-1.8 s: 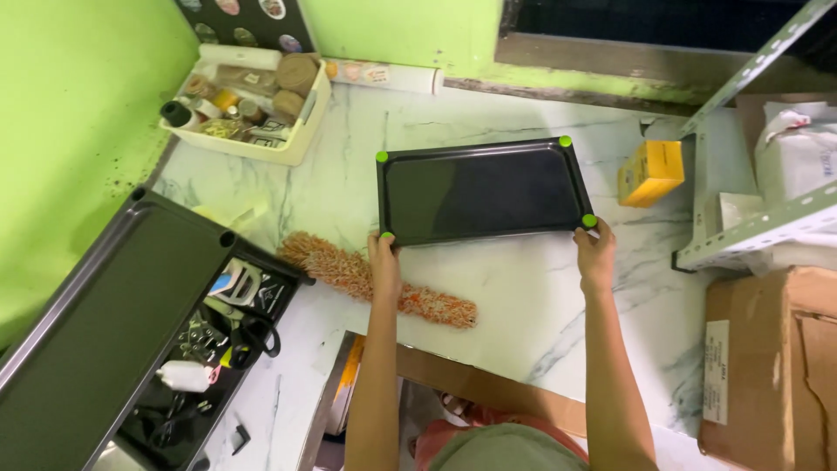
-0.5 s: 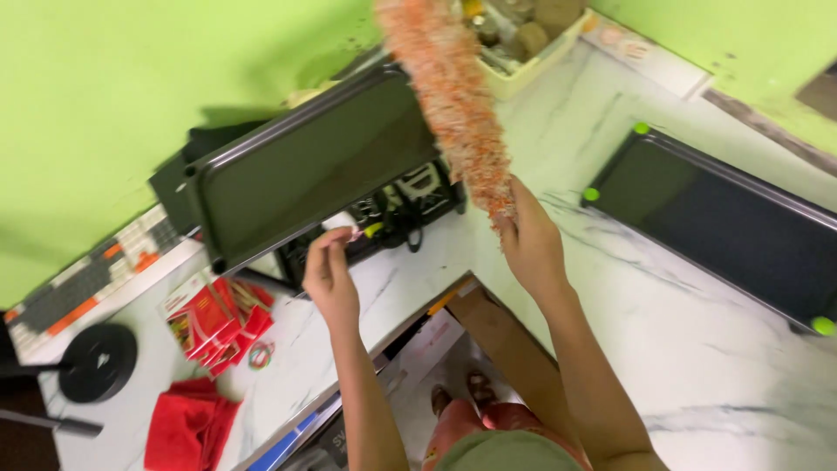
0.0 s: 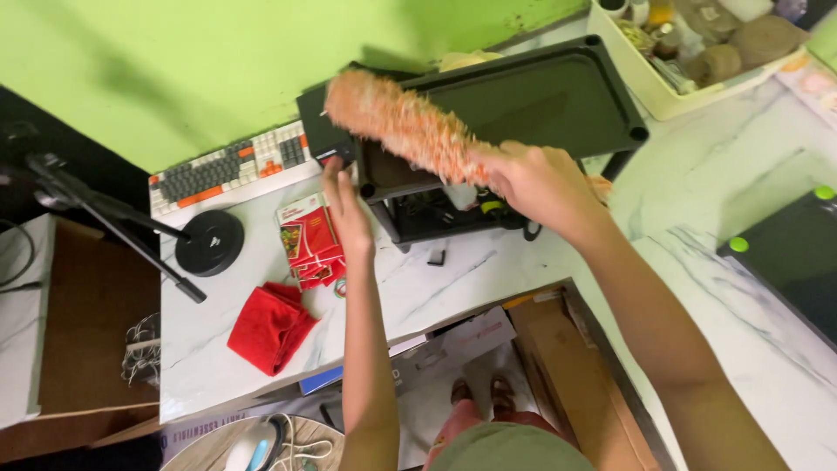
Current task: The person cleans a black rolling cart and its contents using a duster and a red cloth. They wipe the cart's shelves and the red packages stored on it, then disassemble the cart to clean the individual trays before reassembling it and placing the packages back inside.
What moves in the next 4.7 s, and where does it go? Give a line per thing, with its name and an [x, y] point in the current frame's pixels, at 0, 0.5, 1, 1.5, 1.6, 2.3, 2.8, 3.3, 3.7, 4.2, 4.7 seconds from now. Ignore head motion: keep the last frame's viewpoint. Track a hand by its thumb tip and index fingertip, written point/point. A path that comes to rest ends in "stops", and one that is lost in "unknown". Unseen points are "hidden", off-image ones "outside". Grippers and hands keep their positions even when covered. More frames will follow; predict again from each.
orange fluffy duster: [458, 150] [471, 159] [495, 109] [589, 125] [574, 124] [500, 164] [548, 166] [629, 137] [743, 122] [720, 68] [657, 105]
left hand: [340, 173]/[334, 158] [351, 142]/[338, 127] [334, 139]/[342, 114] [382, 153]/[393, 142] [392, 153]/[398, 135] [376, 124]/[361, 105] [438, 125]/[418, 97] [490, 131]/[472, 98] [534, 165]/[515, 114] [538, 170]/[510, 99] [477, 148]/[451, 98]
right hand: [499, 164]/[477, 139] [505, 172]/[483, 151] [521, 113]/[477, 101] [592, 129]/[622, 117] [582, 138]/[593, 127] [530, 177]/[524, 177] [558, 181]/[567, 180] [648, 146]/[648, 147] [709, 139]/[710, 145] [797, 76]/[761, 47] [717, 114]/[692, 93]

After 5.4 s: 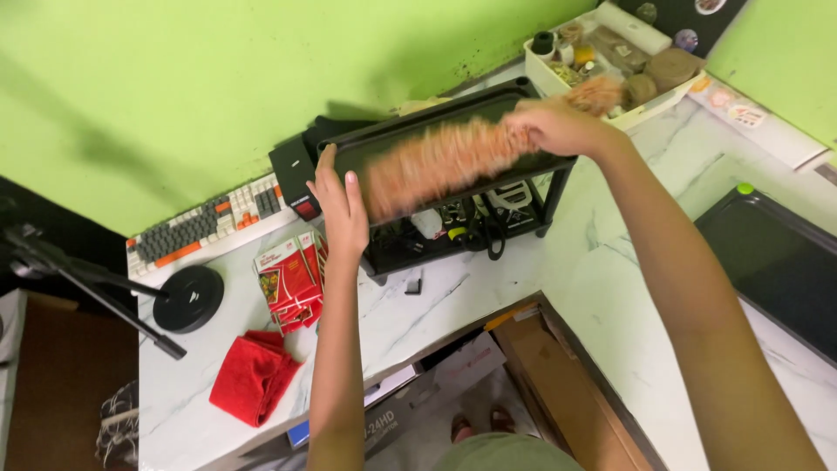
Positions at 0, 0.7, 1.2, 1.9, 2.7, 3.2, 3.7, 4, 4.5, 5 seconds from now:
orange fluffy duster: [494, 147] [475, 161] [665, 264] [643, 295] [671, 296] [682, 293] [679, 331] [720, 326] stops
blue, white and black gadget stack: [510, 196] [510, 196] [510, 196] [504, 183] [563, 243] [632, 165] [663, 150] [676, 157] stops
left hand: [351, 174]/[333, 147] [338, 184]/[328, 163] [490, 222]/[487, 202] [486, 192]/[495, 162] [536, 265]/[554, 217] [607, 175]/[638, 146] [635, 167]/[666, 128] [613, 211]/[621, 200] [450, 214]/[424, 195] [442, 225]/[433, 189]
right hand: [528, 139]/[506, 132] [523, 147]/[501, 146] [681, 291]/[683, 265] [656, 319]/[667, 291] [705, 308]/[705, 295] [727, 308]/[730, 291] [727, 329]/[734, 306] [697, 279]/[706, 251] [448, 201]/[477, 176] [445, 222]/[453, 176]

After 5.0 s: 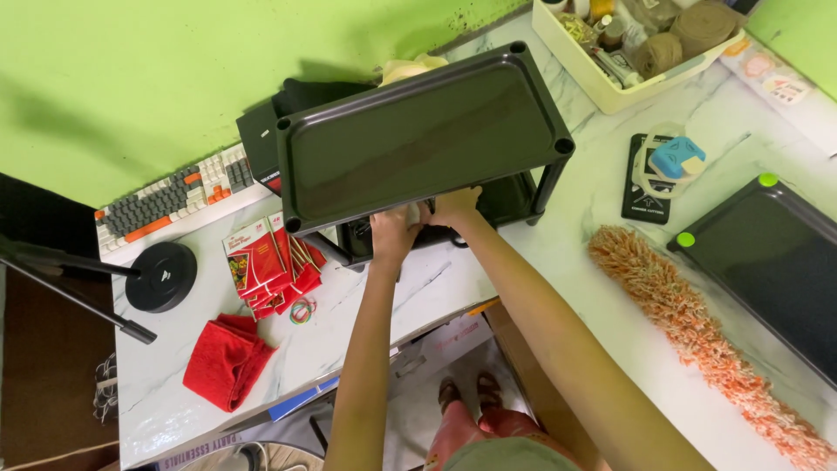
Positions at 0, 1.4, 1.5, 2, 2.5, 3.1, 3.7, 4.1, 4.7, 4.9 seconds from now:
pink and white roller stamp: [413, 213] [535, 294] [561, 281] [576, 205] [599, 181] [584, 165] stops
bunch of scissors and cutters: [449, 225] [588, 322] [610, 311] [610, 197] [629, 187] stops
black glue gun with cord: [360, 235] [360, 235] [360, 235] [360, 235] [360, 235] [360, 235] [381, 215] [409, 220] [586, 259] [613, 226]
left hand: [419, 228]/[409, 190] [545, 322]/[537, 277] [574, 308]/[563, 263] [587, 223]/[576, 185] [612, 195]/[611, 157] [583, 247]/[589, 214] [388, 231]/[363, 199] [406, 240]/[385, 205] [519, 250]/[519, 232] [523, 239]/[526, 227]
right hand: [424, 223]/[434, 171] [569, 327]/[574, 294] [589, 312]/[596, 282] [588, 163]/[611, 150] [619, 168]/[645, 136] [581, 242]/[590, 241] [383, 231]/[372, 187] [417, 232]/[424, 214] [597, 302]/[608, 285] [612, 268]/[629, 251]

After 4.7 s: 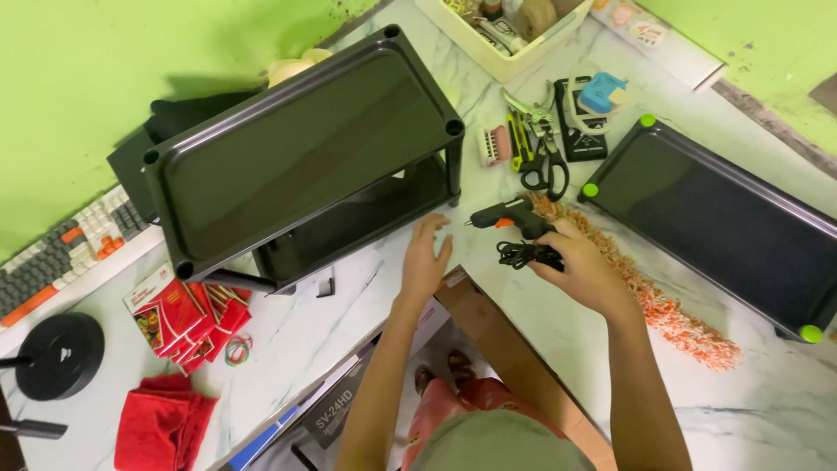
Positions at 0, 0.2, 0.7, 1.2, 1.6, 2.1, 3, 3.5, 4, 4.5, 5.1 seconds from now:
orange fluffy duster: [638, 290] [638, 290] [638, 290] [638, 290] [638, 290] [638, 290] [638, 290] [638, 290] [620, 273] [594, 309] [404, 337]
black two-tier cart: [311, 167] [311, 167] [311, 167] [311, 167] [311, 167] [311, 167] [306, 177] [304, 205] [319, 210] [349, 220] [380, 256]
black glue gun with cord: [515, 228] [533, 190] [526, 110] [526, 110] [526, 110] [526, 110] [526, 110] [526, 110] [526, 110] [526, 110] hidden
small black nippers: hidden hidden hidden hidden hidden [317, 262] [254, 339] stops
left hand: [449, 237]/[445, 219] [450, 225]/[450, 212] [419, 191]/[420, 185] [348, 179]/[333, 162] [306, 204]/[283, 200] [314, 235]/[310, 227] [284, 285]/[259, 279] [284, 280]/[269, 275] [303, 300]/[298, 284] [324, 294]/[296, 286] [342, 316]/[272, 309]
right hand: [531, 268]/[537, 249] [538, 231]/[549, 211] [499, 185]/[513, 171] [344, 140]/[332, 131] [320, 201]/[303, 191] [324, 238]/[311, 225] [358, 259]/[344, 242] [386, 244]/[369, 237] [595, 287]/[602, 250] [599, 348]/[607, 317] [409, 364]/[389, 348]

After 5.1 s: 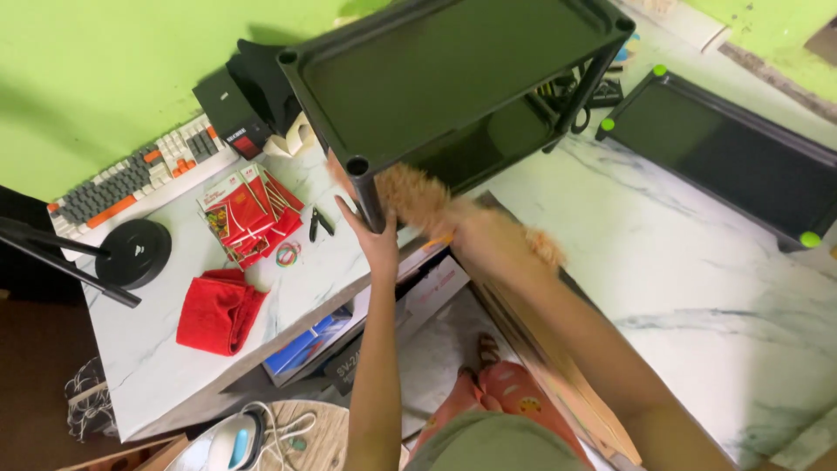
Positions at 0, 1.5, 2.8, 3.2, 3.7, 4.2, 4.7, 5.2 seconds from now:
orange fluffy duster: [451, 216] [611, 245] [491, 235] [476, 256] [517, 266] [699, 281] [690, 203] [690, 203]
black two-tier cart: [451, 98] [478, 107] [475, 106] [477, 79] [472, 72] [467, 49] outside outside
blue, white and black gadget stack: [609, 81] [609, 81] [609, 81] [609, 81] [609, 81] [609, 81] [609, 81] [589, 80]
left hand: [393, 208]/[334, 195] [411, 209]/[354, 196] [412, 213]/[357, 193] [412, 188]/[369, 179] [415, 185]/[393, 167] [433, 156]/[418, 136] [465, 93]/[447, 72] [513, 23]/[500, 4]
right hand: [456, 231]/[440, 214] [590, 246]/[587, 249] [510, 256]/[509, 245] [505, 311]/[507, 291] [515, 249]/[515, 235] [699, 317]/[718, 288] [615, 113]/[650, 80] [590, 81]/[595, 51]

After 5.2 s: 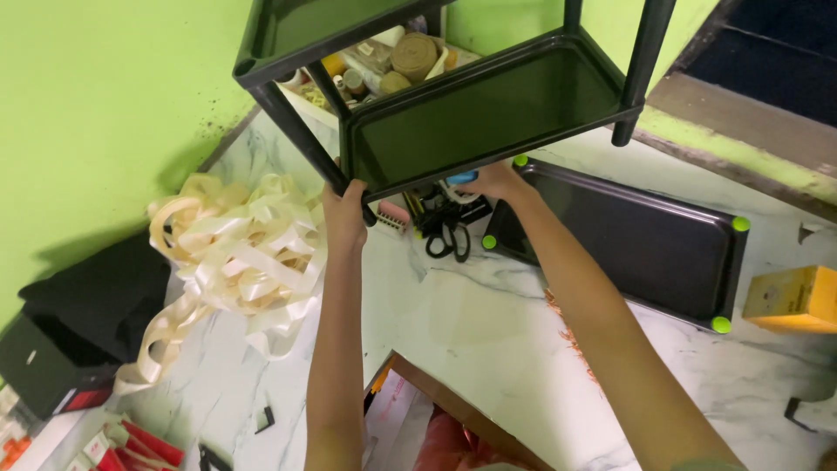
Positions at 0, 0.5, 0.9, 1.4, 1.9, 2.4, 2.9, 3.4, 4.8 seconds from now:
black tray with green corner caps: [620, 243] [620, 243] [607, 206] [600, 198] [595, 197] [595, 197] [599, 211] [605, 215] [449, 266]
black two-tier cart: [451, 79] [538, 46] [556, 30] [554, 46] [539, 30] [518, 35] [520, 33] [516, 49] hidden
black glue gun with cord: [426, 203] [426, 203] [426, 203] [426, 203] [426, 203] [384, 186] [380, 180] stops
left hand: [358, 182]/[341, 161] [399, 118]/[396, 95] [425, 88]/[425, 63] [437, 86]/[439, 60] [437, 97]/[423, 77] [415, 148]/[413, 145] [534, 175]/[540, 161] [513, 178]/[520, 169] [186, 418]/[183, 413]
right hand: [458, 192]/[452, 164] [460, 205]/[463, 160] [502, 153]/[518, 139] [506, 157]/[515, 147] [595, 135]/[612, 139] [590, 123]/[609, 121] [590, 131]/[611, 127] [568, 163]/[609, 150] [242, 422]/[227, 410]

